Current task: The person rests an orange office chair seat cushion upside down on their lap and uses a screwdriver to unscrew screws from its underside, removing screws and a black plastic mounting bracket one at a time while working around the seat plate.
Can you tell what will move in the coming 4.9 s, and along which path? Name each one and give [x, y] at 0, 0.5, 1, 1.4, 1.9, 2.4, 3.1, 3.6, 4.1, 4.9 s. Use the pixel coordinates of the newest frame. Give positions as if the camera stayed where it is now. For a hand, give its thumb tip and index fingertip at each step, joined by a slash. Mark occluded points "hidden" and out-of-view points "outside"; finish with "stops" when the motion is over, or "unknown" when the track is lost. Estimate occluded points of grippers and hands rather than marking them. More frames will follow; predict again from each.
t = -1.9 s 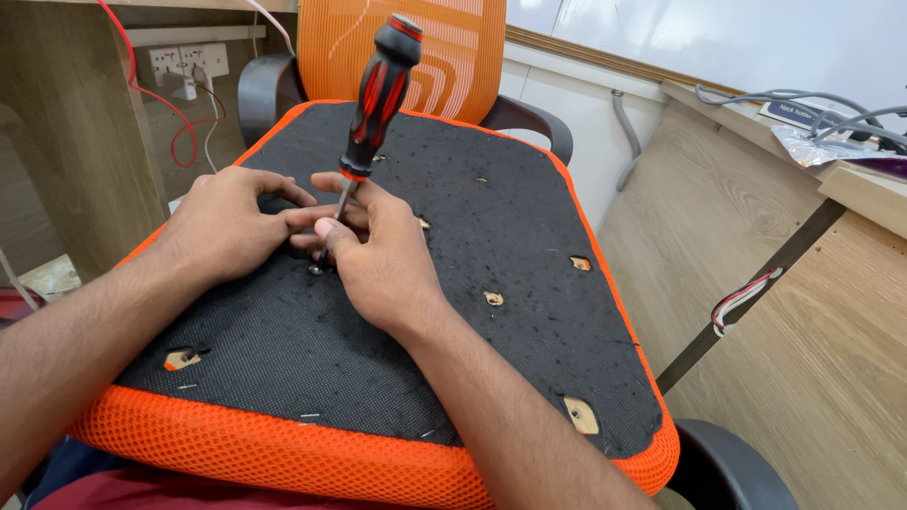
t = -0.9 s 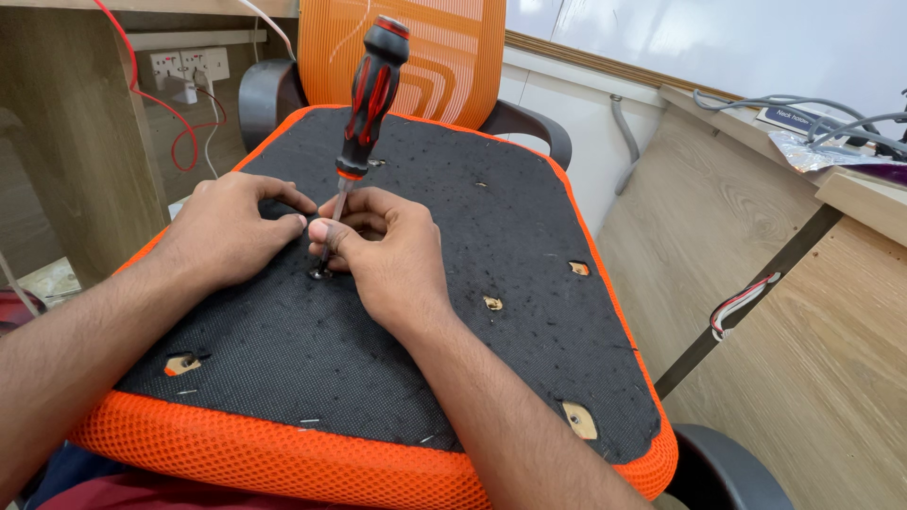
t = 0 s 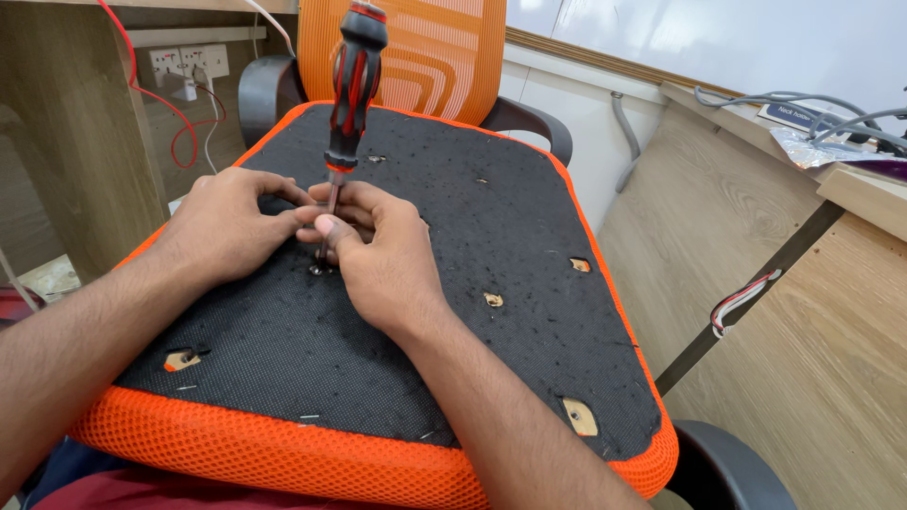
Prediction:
red and black screwdriver: [344, 136] [362, 142] [484, 140] [582, 200] [587, 199] [587, 197] [582, 196] [642, 208] [635, 198] [600, 191]
small dark metal screw: [319, 269] [320, 269] [369, 237] [457, 212] [458, 220] [458, 222] [455, 224] [518, 279] [509, 289] [503, 296]
left hand: [308, 220]/[300, 200] [299, 222]/[305, 205] [294, 221]/[307, 206] [298, 223]/[310, 206] [306, 248]/[361, 196] [301, 229]/[307, 211] [319, 231]/[347, 224] [323, 239]/[342, 220] stops
right hand: [321, 219]/[315, 199] [326, 216]/[320, 212] [416, 182]/[409, 180] [521, 195]/[509, 191] [520, 197]/[509, 197] [519, 201]/[507, 198] [517, 202]/[506, 199] [576, 234]/[568, 233] [562, 238]/[554, 238] [539, 246]/[532, 243]

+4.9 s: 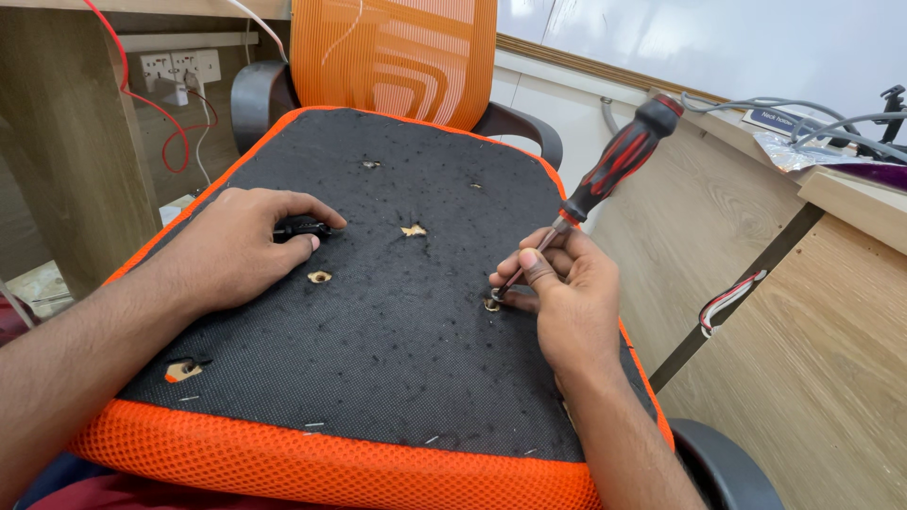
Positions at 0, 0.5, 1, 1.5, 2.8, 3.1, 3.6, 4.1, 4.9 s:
red and black screwdriver: [587, 195] [539, 188] [559, 193] [559, 195] [543, 189] [545, 193] stops
right hand: [529, 249]/[522, 246] [498, 258]/[500, 249] [514, 248]/[506, 239] [510, 253]/[508, 242] [501, 257]/[502, 245] [503, 259]/[506, 249] [506, 255]/[505, 239] [508, 252]/[501, 241] [511, 259]/[509, 244]

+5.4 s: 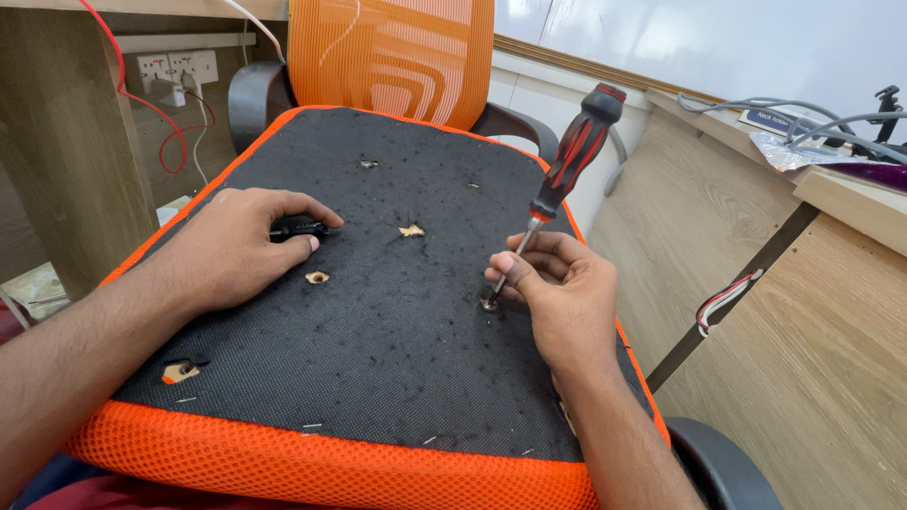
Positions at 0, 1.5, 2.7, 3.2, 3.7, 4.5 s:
red and black screwdriver: [554, 191] [556, 195] [574, 201] [557, 196] [543, 190] [521, 185]

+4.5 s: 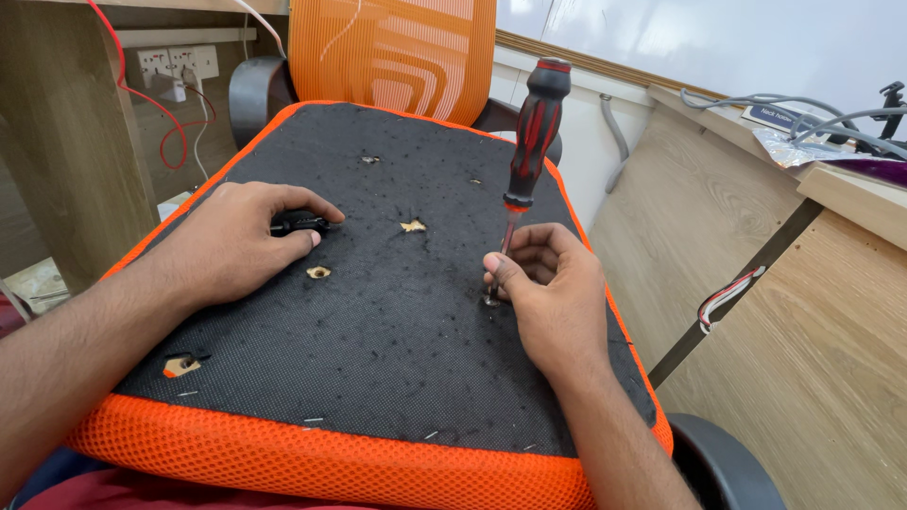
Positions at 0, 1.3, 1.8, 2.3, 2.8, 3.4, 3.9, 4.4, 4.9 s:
red and black screwdriver: [523, 178] [549, 189] [542, 184] [553, 189] [549, 191] [550, 187] [564, 195] [556, 195] [548, 188]
black plastic wing knob bolt: [299, 222] [307, 220] [296, 212] [305, 236] [310, 235] [318, 254] stops
left hand: [318, 239]/[332, 219] [308, 220]/[320, 188] [304, 202]/[319, 195] [303, 215]/[315, 208] [298, 237]/[331, 209] [305, 248]/[345, 240] [313, 241]/[343, 238] [308, 234]/[337, 230] [310, 242]/[334, 239]

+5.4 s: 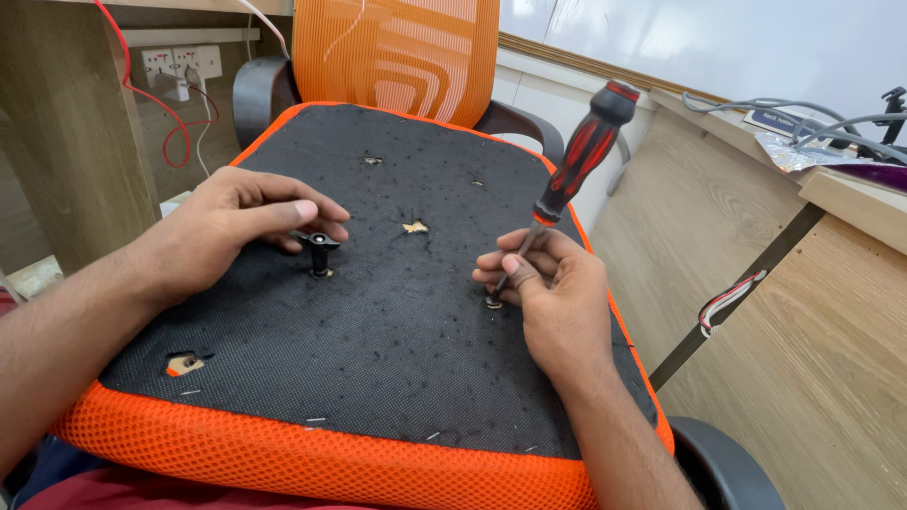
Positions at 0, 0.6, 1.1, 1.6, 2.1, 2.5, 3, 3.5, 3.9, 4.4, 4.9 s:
red and black screwdriver: [558, 191] [553, 194] [548, 189] [542, 186] [549, 188] [558, 195] [547, 188] [540, 185] [581, 194] [674, 222] [676, 176]
small dark metal screw: [492, 300] [489, 304] [490, 301] [491, 300] [491, 300] [490, 301] [492, 301] [491, 300] [492, 299] [528, 272] [574, 252]
left hand: [302, 209]/[335, 216] [253, 225]/[287, 216] [288, 234]/[299, 202] [289, 232]/[300, 202] [289, 234]/[298, 204] stops
right hand: [510, 255]/[500, 245] [505, 258]/[506, 250] [503, 259]/[503, 247] [504, 257]/[500, 237] [510, 254]/[500, 242] [511, 252]/[504, 241] [513, 253]/[507, 242] [501, 258]/[501, 238] [526, 252]/[520, 244] [585, 244]/[581, 237] [614, 215]/[610, 210]

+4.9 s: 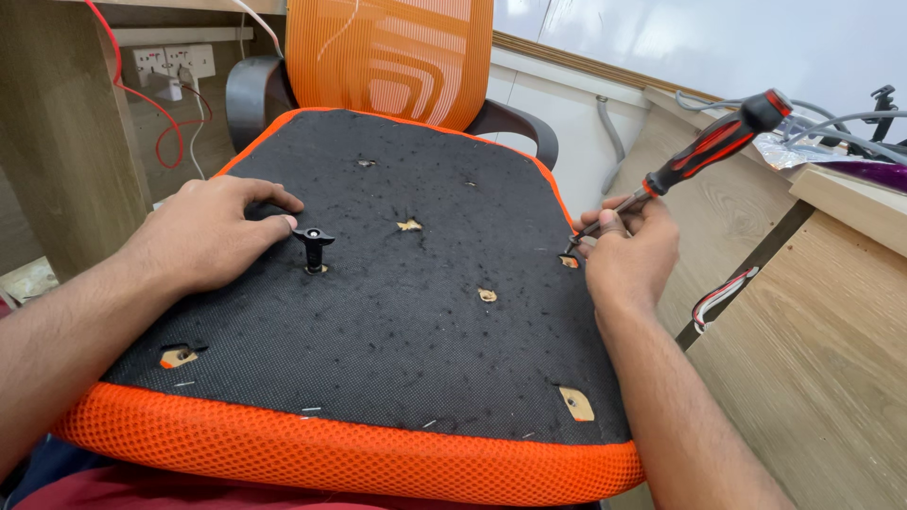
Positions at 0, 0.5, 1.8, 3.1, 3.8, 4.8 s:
red and black screwdriver: [670, 173] [681, 192] [620, 171] [634, 176] [587, 163] [610, 170]
left hand: [282, 228]/[292, 209] [282, 227]/[292, 207] [271, 221]/[280, 210] [271, 225]/[280, 212] [269, 224]/[279, 210] [250, 203]/[189, 239]
right hand: [609, 212]/[605, 207] [618, 225]/[616, 222] [580, 228]/[586, 232] [595, 218]/[589, 220] [571, 217]/[565, 217] [580, 213]/[570, 214]

